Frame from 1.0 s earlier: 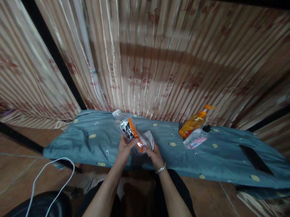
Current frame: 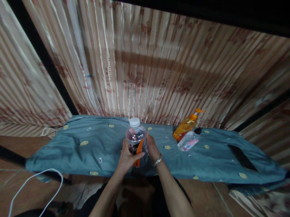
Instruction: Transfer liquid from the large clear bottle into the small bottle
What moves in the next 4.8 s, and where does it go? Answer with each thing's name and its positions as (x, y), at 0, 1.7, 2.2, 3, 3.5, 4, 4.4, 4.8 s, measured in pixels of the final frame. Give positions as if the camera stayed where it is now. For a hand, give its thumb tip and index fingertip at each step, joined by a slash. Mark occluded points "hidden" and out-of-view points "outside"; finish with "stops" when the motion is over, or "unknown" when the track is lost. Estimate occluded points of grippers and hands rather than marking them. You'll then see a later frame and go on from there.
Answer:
large clear bottle with white cap: (136, 142) hidden (144, 144) (131, 136) (134, 138) (134, 140) (134, 143) (132, 145)
white tissue: (146, 136) (144, 132) (134, 134) (141, 145) (142, 143) (143, 141) (143, 138) (138, 142)
right hand: (146, 130)/(136, 134) (145, 131)/(138, 126) (144, 126)/(135, 132) (143, 136)/(137, 136) unknown

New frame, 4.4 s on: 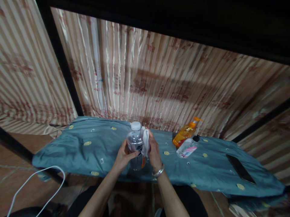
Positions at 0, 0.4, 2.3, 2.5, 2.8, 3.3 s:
large clear bottle with white cap: (136, 145) (134, 147) (137, 150) (133, 146) (133, 142) (132, 140)
white tissue: (145, 141) (140, 144) (146, 150) (141, 154) (145, 160) (136, 171)
left hand: (139, 151)/(134, 139) (140, 151)/(132, 138) (140, 150)/(125, 134) (138, 146)/(128, 133) (138, 143)/(130, 136) (139, 144)/(125, 130)
right hand: (151, 136)/(145, 128) (144, 142)/(143, 132) (143, 139)/(137, 137) (142, 143)/(135, 147) (142, 148)/(135, 147) (138, 159)/(130, 163)

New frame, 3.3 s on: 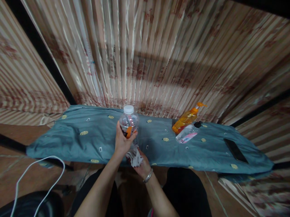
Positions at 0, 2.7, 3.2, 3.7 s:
white tissue: (135, 157) (148, 148) stops
right hand: (137, 147)/(129, 150) (149, 155)/(150, 144) (153, 154)/(155, 144) (150, 155)/(152, 144)

